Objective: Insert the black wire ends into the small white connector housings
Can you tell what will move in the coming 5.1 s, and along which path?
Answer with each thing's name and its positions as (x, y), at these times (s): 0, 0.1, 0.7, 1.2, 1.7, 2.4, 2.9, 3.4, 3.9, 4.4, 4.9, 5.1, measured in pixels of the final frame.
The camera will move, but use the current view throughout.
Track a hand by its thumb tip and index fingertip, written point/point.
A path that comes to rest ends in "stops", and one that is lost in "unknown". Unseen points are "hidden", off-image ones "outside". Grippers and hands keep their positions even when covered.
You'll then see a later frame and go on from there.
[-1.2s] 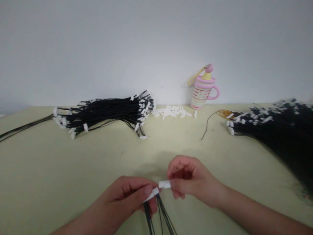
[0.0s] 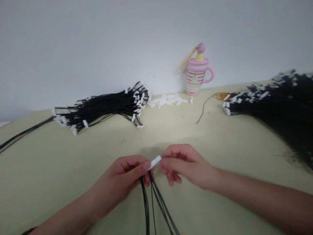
small white connector housing: (156, 161) (156, 161) (154, 156) (149, 151) (146, 153) (146, 152) (146, 152) (147, 153) (148, 156) (154, 166) (155, 168) (156, 169)
black wire bunch with white connectors: (153, 198) (154, 198) (151, 197) (146, 196) (138, 196) (140, 196) (140, 196) (140, 196) (140, 199) (142, 208) (144, 210) (144, 210)
left hand: (151, 165)/(153, 179) (151, 165)/(154, 177) (148, 160)/(151, 171) (145, 157)/(146, 165) (141, 155)/(142, 162) (141, 156)/(145, 161) (143, 156)/(146, 161) (144, 157)/(144, 164) (145, 159)/(145, 168) (146, 171)/(146, 182) (151, 171)/(146, 187) (152, 171)/(146, 188)
right hand: (159, 164)/(163, 171) (157, 175)/(157, 182) (163, 183)/(158, 174) (193, 117)/(190, 113) (184, 122)/(183, 122) (162, 174)/(179, 184) (162, 172)/(182, 178) (169, 174)/(185, 179) (169, 179)/(177, 184) (165, 180)/(166, 183) (163, 182)/(166, 187) (165, 183)/(168, 188)

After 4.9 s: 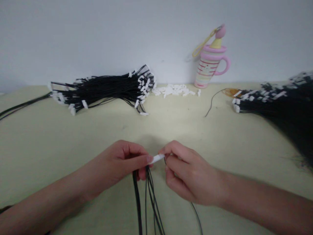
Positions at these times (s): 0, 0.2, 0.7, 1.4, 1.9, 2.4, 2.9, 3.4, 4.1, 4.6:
small white connector housing: (158, 157) (159, 158) (160, 160) (160, 156) (159, 154) (145, 165) (160, 156) (161, 155) (160, 156) (157, 152)
black wire bunch with white connectors: (145, 197) (145, 197) (147, 199) (148, 198) (147, 198) (112, 220) (141, 198) (143, 207) (146, 209) (146, 205)
left hand: (154, 159)/(147, 175) (155, 159)/(147, 176) (156, 162)/(150, 176) (157, 158)/(150, 174) (154, 156)/(149, 170) (137, 167)/(131, 184) (156, 158)/(148, 172) (157, 157)/(152, 171) (157, 159)/(150, 174) (156, 154)/(150, 166)
right hand: (166, 171)/(169, 177) (168, 173)/(170, 178) (167, 168)/(168, 176) (170, 167)/(166, 171) (169, 164)/(163, 169) (169, 155)/(161, 153) (173, 164)/(172, 164) (160, 180)/(150, 176) (160, 185)/(159, 185) (161, 196)/(160, 196)

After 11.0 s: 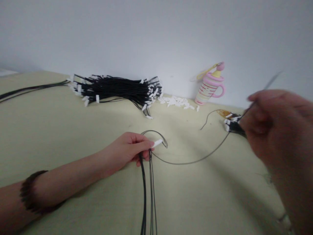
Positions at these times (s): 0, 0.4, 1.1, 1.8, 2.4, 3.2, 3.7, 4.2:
small white connector housing: (158, 142) (158, 143) (159, 145) (156, 136) (158, 139) (158, 140) (160, 146) (161, 148)
left hand: (156, 143)/(150, 155) (156, 144)/(152, 154) (157, 146)/(154, 155) (153, 139)/(151, 146) (154, 142)/(151, 152) (154, 142)/(152, 152) (157, 148)/(155, 157) (158, 149)/(153, 159)
right hand: (258, 96)/(253, 100) (170, 157)/(172, 165) (169, 156)/(171, 165) (169, 152)/(167, 152) (167, 149)/(168, 150) (167, 147)/(168, 151) (170, 155)/(168, 157) (168, 158)/(168, 161)

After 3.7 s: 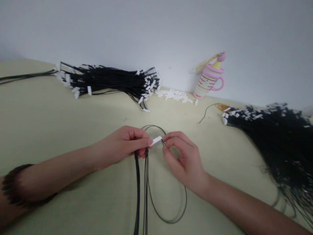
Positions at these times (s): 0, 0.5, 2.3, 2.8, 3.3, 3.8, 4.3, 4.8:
small white connector housing: (157, 140) (158, 141) (139, 177) (157, 144) (160, 143) (160, 145) (155, 138) (155, 137)
black wire bunch with white connectors: (143, 181) (143, 182) (104, 202) (137, 185) (144, 186) (146, 187) (144, 179) (144, 176)
left hand: (154, 141)/(152, 151) (155, 143)/(150, 153) (139, 149)/(123, 158) (155, 145)/(150, 155) (157, 145)/(151, 156) (157, 148)/(150, 159) (153, 139)/(150, 149) (153, 138)/(150, 148)
right hand: (168, 149)/(165, 151) (166, 151)/(165, 154) (166, 154)/(164, 150) (179, 143)/(179, 142) (150, 159)/(156, 170) (157, 162)/(156, 173) (235, 102)/(227, 113) (234, 92)/(217, 97)

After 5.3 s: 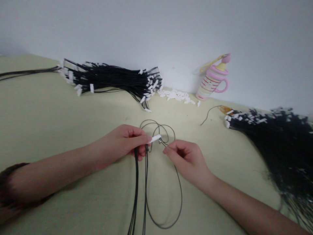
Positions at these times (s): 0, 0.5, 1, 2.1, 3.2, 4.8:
small white connector housing: (156, 138) (157, 137) (157, 136) (161, 147) (158, 163) (159, 142)
black wire bunch with white connectors: (142, 176) (143, 177) (145, 179) (143, 185) (134, 188) (145, 174)
left hand: (154, 138)/(150, 149) (154, 139)/(149, 151) (155, 138)/(150, 150) (156, 151)/(153, 160) (151, 164)/(144, 173) (156, 144)/(152, 153)
right hand: (167, 151)/(170, 160) (167, 147)/(166, 155) (168, 146)/(164, 151) (169, 155)/(164, 161) (180, 136)/(170, 131) (308, 75)/(283, 89)

